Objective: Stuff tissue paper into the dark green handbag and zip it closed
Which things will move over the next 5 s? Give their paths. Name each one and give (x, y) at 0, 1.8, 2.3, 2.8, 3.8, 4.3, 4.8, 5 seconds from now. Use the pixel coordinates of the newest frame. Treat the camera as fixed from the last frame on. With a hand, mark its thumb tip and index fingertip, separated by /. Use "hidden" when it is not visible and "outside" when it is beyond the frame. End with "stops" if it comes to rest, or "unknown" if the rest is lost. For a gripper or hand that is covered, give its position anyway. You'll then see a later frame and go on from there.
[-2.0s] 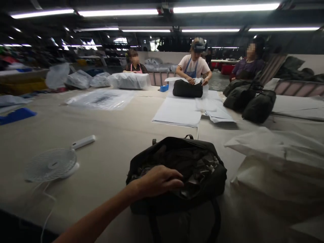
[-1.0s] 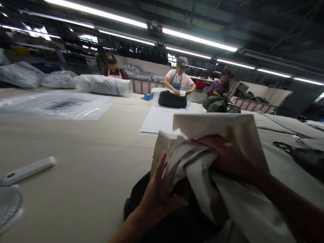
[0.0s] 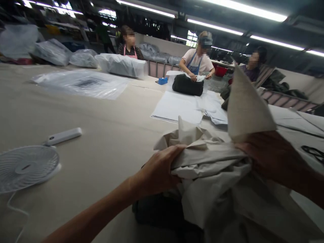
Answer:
crumpled tissue paper: (223, 169) (210, 123) (196, 128) (193, 168) hidden (217, 157) (220, 155) (220, 153)
left hand: (176, 177)/(187, 151) (167, 110)/(167, 111) unknown
right hand: (238, 160)/(232, 156) (251, 107)/(248, 109) (210, 129)/(206, 121) (238, 167)/(224, 153) unknown

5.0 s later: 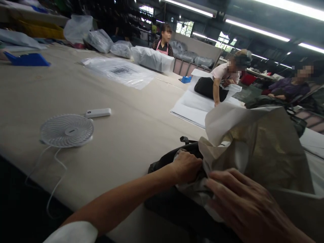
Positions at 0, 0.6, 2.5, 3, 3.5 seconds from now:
dark green handbag: (182, 199) (189, 200) hidden (209, 211) (209, 211)
crumpled tissue paper: (248, 165) (243, 164) (222, 171) (214, 176) (223, 176)
left hand: (197, 172)/(197, 169) (175, 159)/(189, 145) unknown
right hand: (220, 198)/(211, 189) (197, 193)/(191, 177) (235, 164)/(232, 170) (224, 191)/(209, 157) (230, 172)/(216, 157)

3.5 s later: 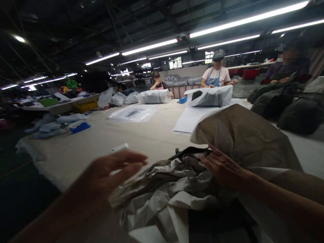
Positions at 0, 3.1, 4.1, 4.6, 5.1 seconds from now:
crumpled tissue paper: (208, 172) (190, 178) (190, 176) (215, 171) (215, 167)
right hand: (214, 167)/(198, 157) (222, 176)/(199, 175) (179, 201)/(174, 181) unknown

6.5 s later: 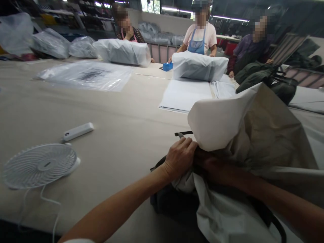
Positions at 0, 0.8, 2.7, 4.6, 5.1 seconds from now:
dark green handbag: (190, 199) (187, 204) (193, 173) stops
crumpled tissue paper: (236, 149) (234, 140) hidden (205, 144) (200, 168)

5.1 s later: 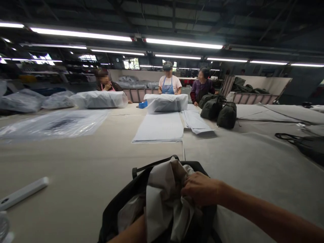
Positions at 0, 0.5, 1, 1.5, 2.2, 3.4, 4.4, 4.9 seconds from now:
dark green handbag: (159, 209) (159, 209) (159, 209) (162, 203) (168, 218) (166, 224) (163, 210) (177, 192)
crumpled tissue paper: (162, 199) (163, 201) (149, 208) (135, 216) (147, 226) (177, 215) hidden hidden
right hand: (190, 202)/(185, 202) (184, 207)/(183, 205) (202, 219)/(194, 209) (204, 191)/(212, 198) (199, 188)/(208, 198) outside/(202, 236) (176, 202)/(181, 207) (173, 195)/(173, 191)

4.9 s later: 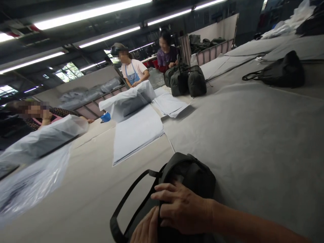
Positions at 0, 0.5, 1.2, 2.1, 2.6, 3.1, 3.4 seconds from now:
dark green handbag: (170, 206) (173, 213) (175, 230) outside outside outside outside
crumpled tissue paper: hidden (172, 208) (172, 208) outside (165, 233) (165, 232) outside
right hand: (163, 220)/(162, 212) (191, 166)/(182, 162) (176, 215)/(166, 207) outside outside outside outside

